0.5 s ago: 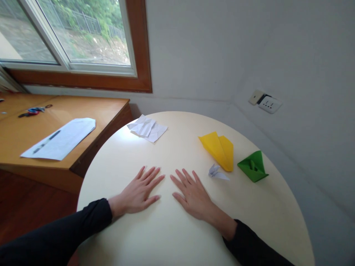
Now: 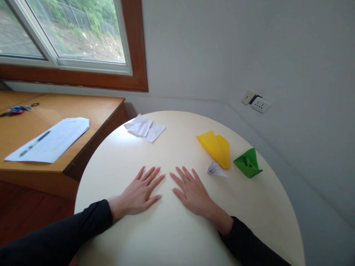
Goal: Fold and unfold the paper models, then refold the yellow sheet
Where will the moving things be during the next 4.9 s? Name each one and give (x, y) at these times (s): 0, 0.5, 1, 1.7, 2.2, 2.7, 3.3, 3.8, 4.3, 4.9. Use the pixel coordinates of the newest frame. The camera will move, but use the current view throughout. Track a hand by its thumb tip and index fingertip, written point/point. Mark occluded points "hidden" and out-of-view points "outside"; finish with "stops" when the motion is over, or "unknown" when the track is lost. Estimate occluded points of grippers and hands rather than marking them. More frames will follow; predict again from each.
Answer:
right hand: (174, 189)/(170, 174) (173, 191)/(168, 176) (173, 192)/(167, 176) (172, 192)/(167, 177) (176, 188)/(170, 181) (188, 187)/(185, 189) (199, 177)/(195, 181) (229, 107)/(230, 113) outside (230, 137)/(230, 140)

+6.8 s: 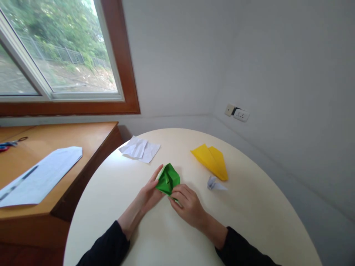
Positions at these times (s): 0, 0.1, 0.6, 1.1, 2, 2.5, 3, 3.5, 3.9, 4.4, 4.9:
green origami paper: (168, 180) (167, 181) (162, 184) (163, 185) (164, 186) (163, 185) (163, 187) (163, 189) (164, 188) stops
left hand: (159, 179)/(163, 166) (160, 180)/(163, 166) (157, 173)/(165, 172) (156, 173)/(166, 173) (157, 173)/(166, 174) (155, 172)/(163, 169) (155, 171)/(162, 167) (156, 172)/(162, 167) (162, 176)/(160, 169) (166, 182)/(157, 168) (164, 183)/(155, 168)
right hand: (171, 196)/(170, 201) (171, 197)/(170, 202) (171, 206)/(166, 200) (174, 201)/(168, 198) (173, 199)/(165, 188) (178, 187)/(170, 182) (179, 185)/(169, 182) (180, 184)/(170, 183) (180, 185)/(170, 183) (178, 186)/(170, 182) (177, 187)/(170, 181)

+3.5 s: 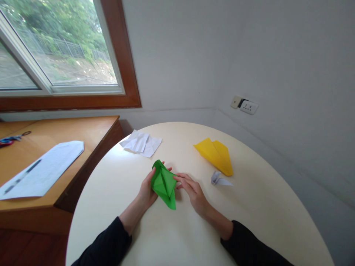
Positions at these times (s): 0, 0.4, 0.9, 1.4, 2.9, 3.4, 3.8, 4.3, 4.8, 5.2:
green origami paper: (165, 184) (165, 183) (165, 182) (165, 180) (168, 176) (169, 175) (167, 176) (167, 174) (167, 178) (166, 178)
left hand: (157, 167)/(164, 162) (163, 170)/(161, 164) (168, 177)/(158, 163) (166, 178)/(157, 163) (157, 171)/(153, 167) (159, 172)/(156, 168) (156, 174)/(155, 169) (156, 174)/(155, 168) (161, 174)/(159, 172) (161, 173)/(159, 172)
right hand: (182, 180)/(172, 178) (182, 180)/(172, 177) (180, 181)/(172, 177) (179, 182)/(172, 176) (186, 177)/(179, 172) (188, 176)/(181, 170) (188, 176)/(181, 171) (187, 176)/(181, 170) (187, 177)/(183, 178) (182, 182)/(177, 178)

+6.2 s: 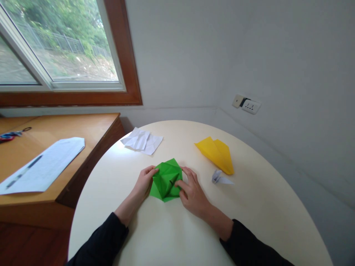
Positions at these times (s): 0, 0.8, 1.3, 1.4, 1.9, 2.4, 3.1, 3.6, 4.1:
green origami paper: (167, 180) (171, 181) (168, 184) (167, 185) (167, 182) (164, 183) (162, 195) (164, 192) (160, 193)
left hand: (162, 169)/(159, 172) (162, 170)/(162, 170) (162, 170)/(162, 169) (163, 171)/(163, 169) (161, 170)/(161, 169) (157, 169)/(156, 170) (155, 181)/(162, 163) (161, 189)/(166, 165) (162, 173)/(163, 178)
right hand: (184, 189)/(175, 187) (186, 186)/(178, 188) (182, 190)/(174, 189) (180, 192)/(173, 191) (178, 191)/(173, 191) (183, 185)/(178, 185) (179, 189)/(174, 190) (178, 189)/(173, 189) (176, 199)/(170, 200)

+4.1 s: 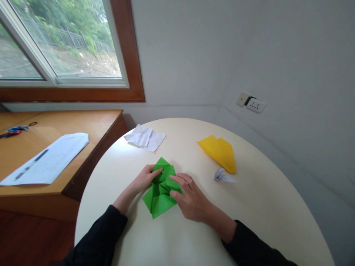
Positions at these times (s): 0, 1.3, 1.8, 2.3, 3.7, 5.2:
green origami paper: (163, 188) (160, 177) (160, 177) (162, 180) (168, 171) (170, 180)
left hand: (164, 169)/(165, 174) (152, 159)/(156, 159) unknown
right hand: (178, 195)/(172, 196) (186, 184)/(175, 180) (185, 184)/(172, 179) (180, 188)/(169, 186) (183, 182)/(178, 174) (176, 187)/(173, 169)

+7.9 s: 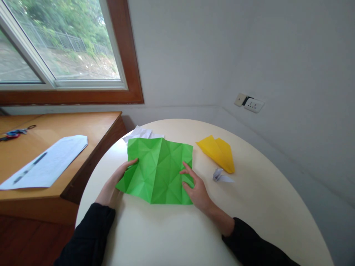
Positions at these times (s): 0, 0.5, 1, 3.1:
green origami paper: (158, 171) (152, 173) (142, 187) (137, 184)
right hand: (184, 182)/(182, 162) (184, 181)/(184, 161) (175, 187)/(167, 175) (123, 176)/(131, 161)

